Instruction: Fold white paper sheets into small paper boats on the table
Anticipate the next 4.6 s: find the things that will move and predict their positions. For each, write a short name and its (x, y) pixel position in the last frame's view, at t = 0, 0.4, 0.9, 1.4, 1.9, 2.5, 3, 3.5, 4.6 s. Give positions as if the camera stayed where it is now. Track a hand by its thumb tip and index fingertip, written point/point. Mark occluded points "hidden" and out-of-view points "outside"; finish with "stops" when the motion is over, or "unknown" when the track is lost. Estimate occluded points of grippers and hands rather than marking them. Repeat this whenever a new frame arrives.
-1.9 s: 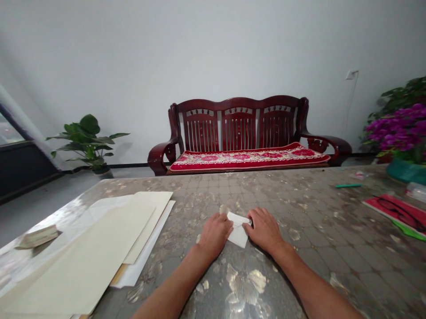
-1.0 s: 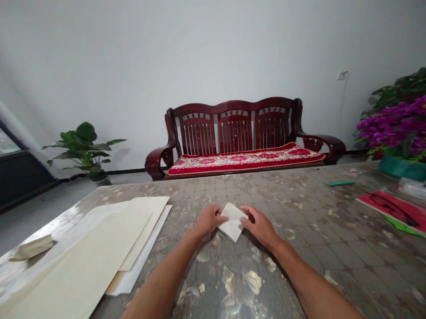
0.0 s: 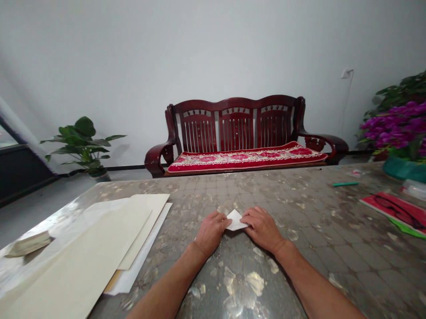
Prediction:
left hand: (229, 226)/(231, 226) (228, 228)/(228, 229) (222, 220)/(220, 226) (223, 220)/(219, 223) (227, 227)/(238, 217) (242, 244)/(240, 222) (239, 233)/(240, 219) (240, 234)/(240, 217) (230, 220)/(239, 214)
right hand: (245, 223)/(241, 225) (243, 226)/(243, 231) (244, 220)/(246, 225) (246, 221)/(242, 216) (243, 219)/(239, 219) (247, 217)/(245, 208) (245, 217)/(244, 205) (255, 215)/(254, 206) (244, 221)/(238, 209)

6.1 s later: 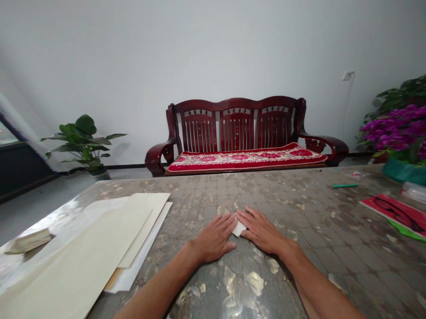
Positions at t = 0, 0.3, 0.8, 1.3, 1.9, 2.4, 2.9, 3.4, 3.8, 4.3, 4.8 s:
small white folded paper (paper boat): (238, 226) (238, 224) (236, 224) (236, 224) (236, 223) (237, 224) (237, 225) (237, 225) (238, 227) (235, 211) (239, 219)
left hand: (236, 247)/(239, 222) (233, 246)/(240, 228) (234, 232)/(235, 230) (232, 224)/(230, 228) (227, 218)/(226, 223) (226, 218)/(226, 219) (230, 221)/(236, 214) (232, 219)/(241, 213) (236, 231)/(238, 218) (233, 218)/(232, 215) (236, 223)/(237, 225)
right hand: (241, 233)/(235, 215) (241, 233)/(235, 219) (241, 229)/(240, 230) (243, 220)/(245, 227) (245, 217)/(246, 222) (247, 218)/(248, 219) (245, 222)/(240, 224) (248, 221)/(247, 228) (253, 220)/(245, 222) (245, 219)/(244, 210) (247, 219)/(246, 224)

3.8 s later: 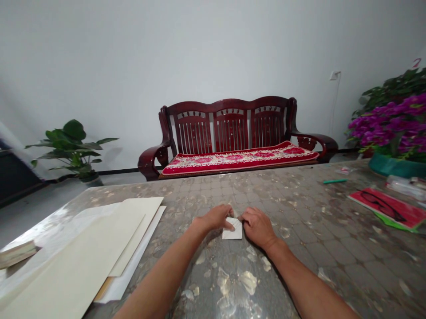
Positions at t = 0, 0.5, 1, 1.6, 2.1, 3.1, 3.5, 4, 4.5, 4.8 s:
small white folded paper (paper boat): (232, 228) (229, 212) (233, 219) (232, 218) (232, 218) (232, 220) (233, 219) (232, 220) (230, 225) (229, 226)
left hand: (230, 231)/(233, 219) (227, 219)/(226, 216) (230, 224)/(231, 225) (229, 220)/(226, 228) (226, 219)/(223, 224) (224, 224)/(233, 214) (228, 232)/(233, 217) (226, 232)/(230, 219) (220, 225)/(223, 219) (219, 223)/(222, 222)
right hand: (247, 220)/(239, 222) (239, 219)/(238, 210) (241, 219)/(240, 224) (238, 219)/(238, 225) (238, 217)/(240, 220) (237, 220)/(234, 222) (244, 223)/(239, 226) (239, 223)/(240, 220) (244, 225)/(237, 217) (239, 223)/(233, 212)

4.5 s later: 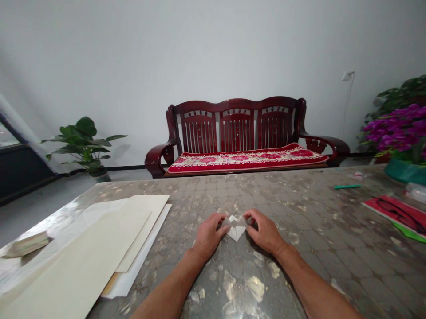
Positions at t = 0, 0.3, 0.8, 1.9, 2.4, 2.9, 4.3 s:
small white folded paper (paper boat): (236, 227) (235, 228) (233, 219) (232, 212) (232, 214) (232, 213) (232, 221)
left hand: (226, 226)/(229, 220) (225, 224)/(228, 224) (220, 216)/(221, 216) (230, 222)/(228, 212) (227, 219)/(226, 215) (221, 213)/(219, 215) (232, 227)/(230, 220)
right hand: (251, 228)/(244, 220) (246, 226)/(239, 213) (246, 217)/(244, 217) (250, 212)/(250, 214) (249, 216)/(248, 216) (246, 220)/(246, 213) (245, 229)/(241, 224)

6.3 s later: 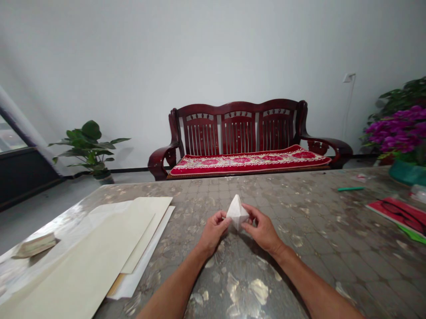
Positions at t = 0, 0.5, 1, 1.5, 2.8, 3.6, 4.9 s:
small white folded paper (paper boat): (237, 213) (237, 214) (239, 217) (237, 218) (274, 197) (270, 207) (261, 200)
left hand: (233, 218)/(229, 223) (234, 221)/(235, 225) (235, 224)/(237, 228) (233, 225)/(235, 229) (225, 226)/(231, 227) stops
right hand: (244, 225)/(240, 206) (242, 226)/(239, 207) (243, 228)/(239, 214) (252, 229)/(242, 215) (281, 208)/(276, 202) (289, 206)/(280, 203) (267, 208)/(266, 208)

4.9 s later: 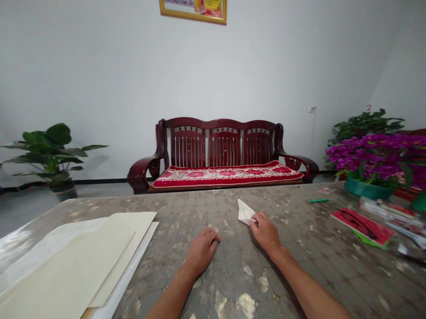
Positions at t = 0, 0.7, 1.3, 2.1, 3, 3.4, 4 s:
small white folded paper (paper boat): (246, 213) (258, 209) (259, 207) (228, 232) (224, 239) (226, 238) (230, 240)
left hand: (214, 242)/(219, 244) (214, 242)/(219, 244) (213, 242)/(219, 243) (222, 241)/(221, 244) (215, 239)/(215, 239) (211, 238)/(216, 235) (224, 249)/(229, 244)
right hand: (252, 220)/(251, 221) (266, 215)/(266, 213) (267, 215)/(266, 217) (244, 239)/(236, 234) (233, 236)/(235, 238) (235, 232)/(230, 228) (234, 235)/(232, 239)

